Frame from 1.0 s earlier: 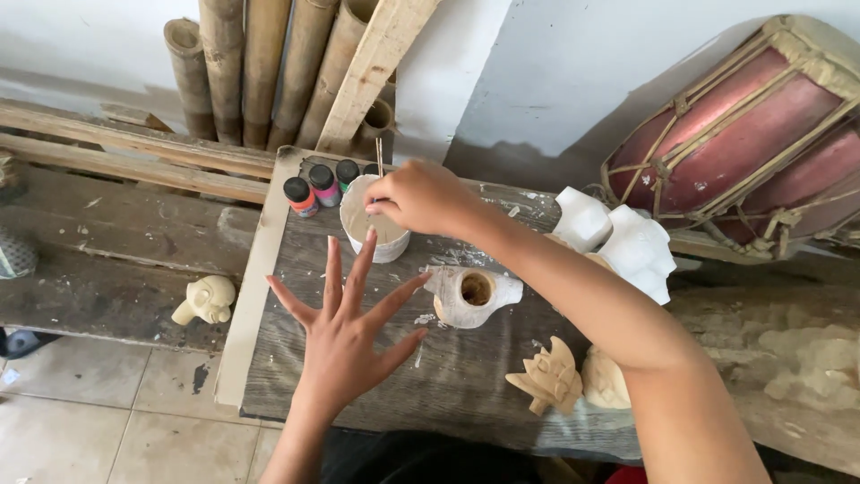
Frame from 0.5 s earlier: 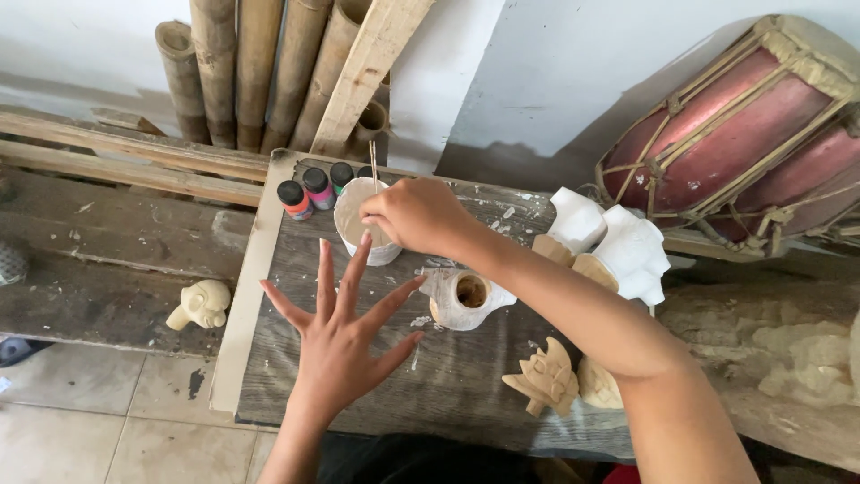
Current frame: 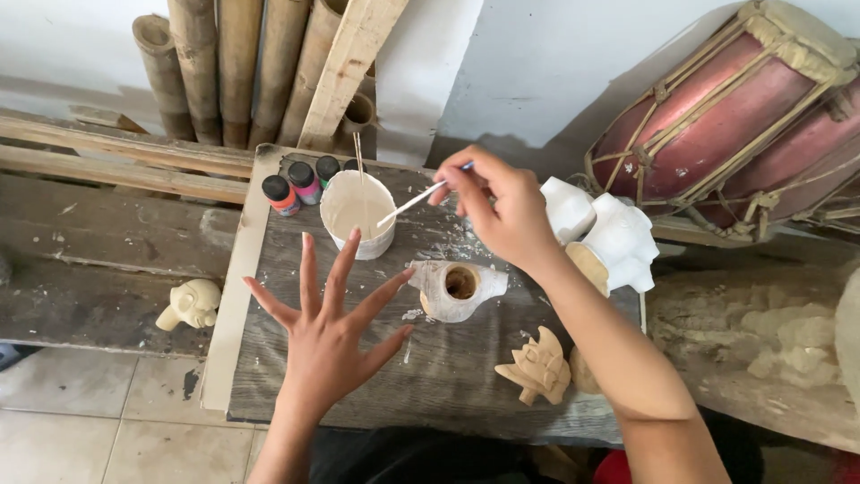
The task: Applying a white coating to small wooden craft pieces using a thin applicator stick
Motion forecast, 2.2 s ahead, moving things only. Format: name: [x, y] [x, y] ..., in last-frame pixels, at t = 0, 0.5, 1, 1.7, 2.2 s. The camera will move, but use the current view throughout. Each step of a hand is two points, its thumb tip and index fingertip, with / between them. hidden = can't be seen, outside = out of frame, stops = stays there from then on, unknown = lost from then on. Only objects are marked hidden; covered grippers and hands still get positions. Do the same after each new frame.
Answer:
thin white paintbrush with blue end: [425, 195] [490, 236] [497, 236] [483, 239] [491, 247]
right hand: [448, 174]/[437, 184] [535, 210]/[519, 225] [538, 209]/[522, 224] [521, 214]/[507, 228] [524, 227]/[511, 239]

